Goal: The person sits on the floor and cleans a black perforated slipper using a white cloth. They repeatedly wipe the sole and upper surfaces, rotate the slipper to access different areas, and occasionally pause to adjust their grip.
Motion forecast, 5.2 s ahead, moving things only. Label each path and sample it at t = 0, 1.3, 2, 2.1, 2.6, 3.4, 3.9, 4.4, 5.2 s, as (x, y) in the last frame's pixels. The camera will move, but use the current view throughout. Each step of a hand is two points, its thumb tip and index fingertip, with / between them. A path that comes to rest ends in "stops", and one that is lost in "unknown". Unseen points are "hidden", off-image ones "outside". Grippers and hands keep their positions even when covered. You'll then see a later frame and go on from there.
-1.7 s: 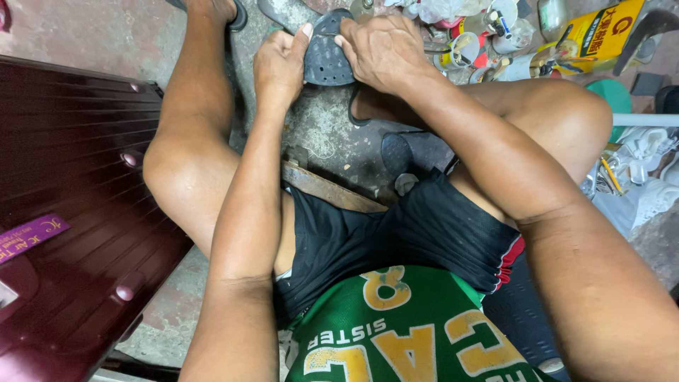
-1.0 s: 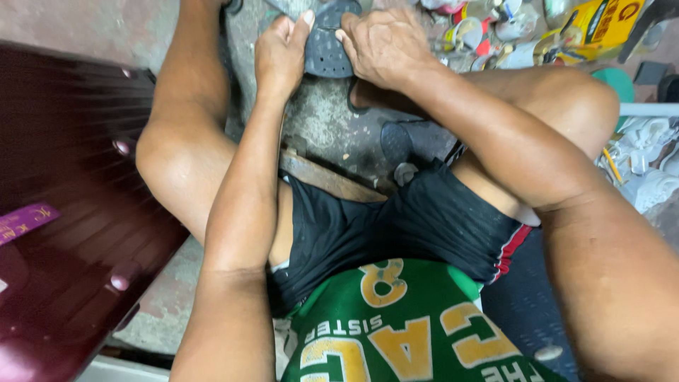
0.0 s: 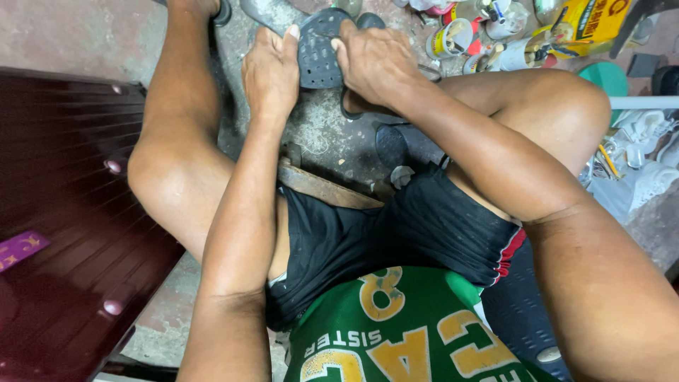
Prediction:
metal scissors: (323, 37) (320, 47) (318, 45) (319, 45) (319, 53) (317, 47) (322, 52) (334, 43) hidden
left hand: (293, 29)/(281, 50) (296, 30)/(302, 50) (294, 30)/(304, 48) (293, 30)/(304, 40) (298, 32)/(306, 55) (304, 16)/(277, 49) (305, 20)/(279, 55) (301, 23)/(273, 62) (304, 26)/(276, 60)
right hand: (336, 44)/(347, 35) (333, 54)/(344, 46) (328, 48)/(337, 41) (325, 49)/(333, 37) (331, 58)/(344, 50) (329, 55)/(342, 47) (332, 59)/(343, 51) (341, 53)/(354, 52) (334, 78)/(346, 78)

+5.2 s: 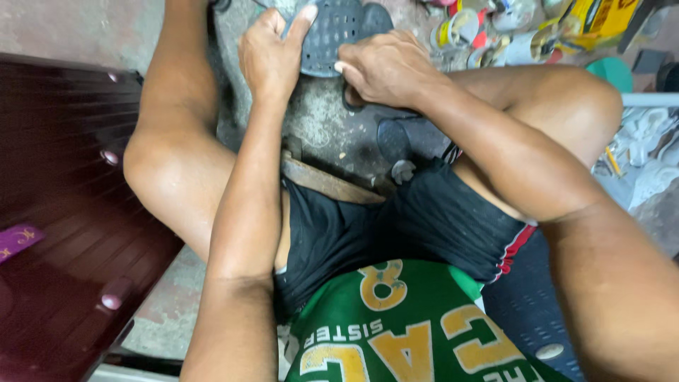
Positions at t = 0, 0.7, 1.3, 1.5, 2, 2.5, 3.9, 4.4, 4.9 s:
black perforated slipper: (327, 36) (310, 37) (311, 32) (315, 32) (318, 34) (313, 31) (317, 26) stops
metal scissors: hidden hidden hidden (318, 18) (333, 23) hidden hidden hidden hidden
left hand: (307, 7)/(276, 42) (292, 11)/(278, 45) (285, 5)/(286, 37) (287, 8)/(286, 40) (290, 8)/(278, 23) (287, 4)/(274, 28) outside unknown
right hand: (338, 62)/(349, 63) (314, 41)/(328, 34) (325, 27)/(337, 18) (325, 24)/(341, 18) (346, 28)/(356, 25) (322, 28)/(326, 15) (333, 39)/(347, 31) (328, 34)/(339, 25) (341, 59)/(346, 42)

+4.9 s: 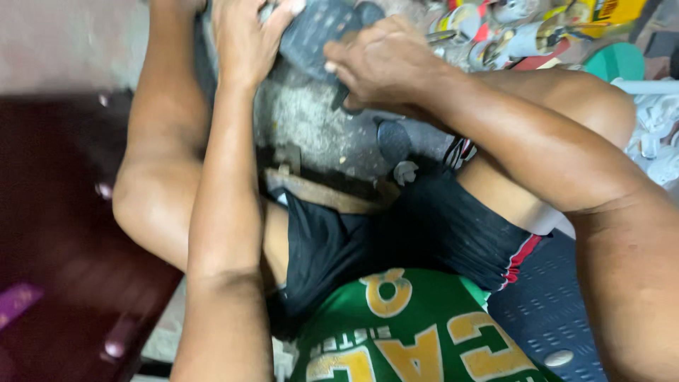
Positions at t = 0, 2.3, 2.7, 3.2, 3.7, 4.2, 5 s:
black perforated slipper: (315, 37) (308, 32) (312, 36) (317, 41) (308, 58) (306, 60) (312, 64)
metal scissors: hidden hidden hidden outside (354, 2) (322, 31) (331, 31)
left hand: (300, 2)/outside outside/(259, 11) (271, 4)/(248, 6) (290, 21)/(280, 3) (284, 20)/(275, 30) (293, 14)/(271, 11) (298, 15)/(275, 21)
right hand: (338, 73)/(343, 55) (325, 64)/(333, 57) (341, 21)/(352, 25) (337, 16)/(344, 14) (352, 26)/(357, 20) (334, 38)/(341, 28) (344, 50)/(354, 44)

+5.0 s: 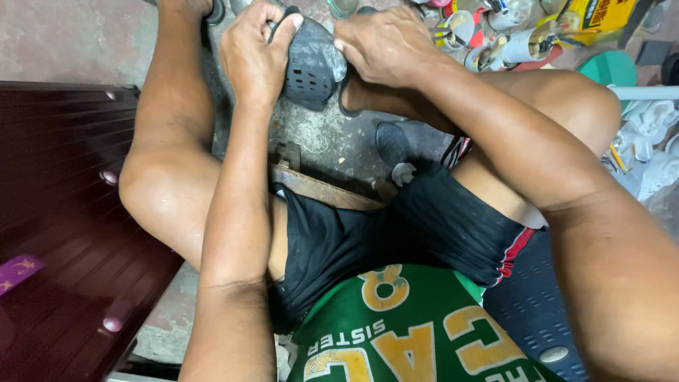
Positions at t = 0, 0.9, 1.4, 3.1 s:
left hand: (298, 18)/(277, 24) (296, 23)/(276, 35) (297, 15)/(285, 20) (315, 10)/(300, 10)
right hand: (340, 49)/(351, 44) (337, 64)/(350, 61) (328, 44)/(337, 33) (338, 47)/(344, 35)

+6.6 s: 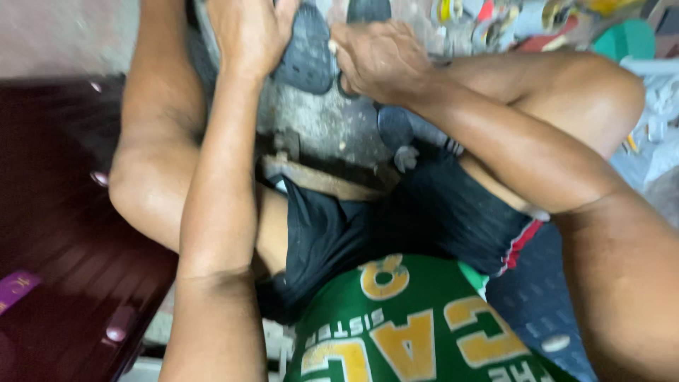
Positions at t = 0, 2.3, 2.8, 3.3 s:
black perforated slipper: (306, 49) hidden hidden (298, 27)
right hand: (334, 47)/(341, 41) (318, 35)/(315, 5) (303, 26)/(303, 15) (309, 18)/(324, 11)

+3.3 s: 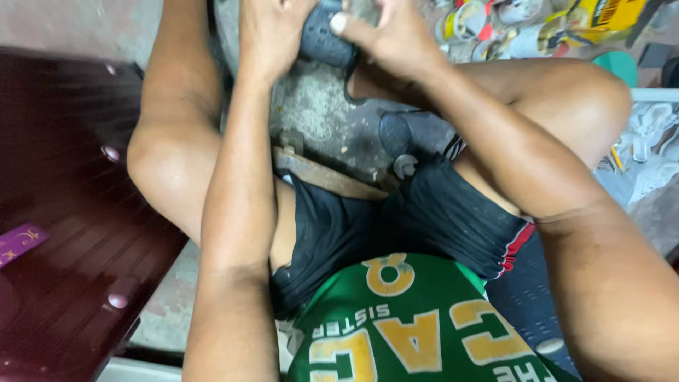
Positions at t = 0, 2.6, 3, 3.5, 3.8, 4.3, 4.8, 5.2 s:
black perforated slipper: (327, 34) hidden (322, 62) (332, 82) (310, 88) (317, 80) (315, 82) hidden
metal scissors: (364, 11) hidden (375, 31) (380, 54) (361, 55) (337, 55) hidden hidden
right hand: (341, 24)/(354, 20) (357, 55)/(355, 50) (348, 60)/(354, 48) (356, 69)/(361, 56) (363, 63)/(370, 59) (349, 66)/(358, 61) (575, 39)/(573, 41) (417, 125)/(416, 121)

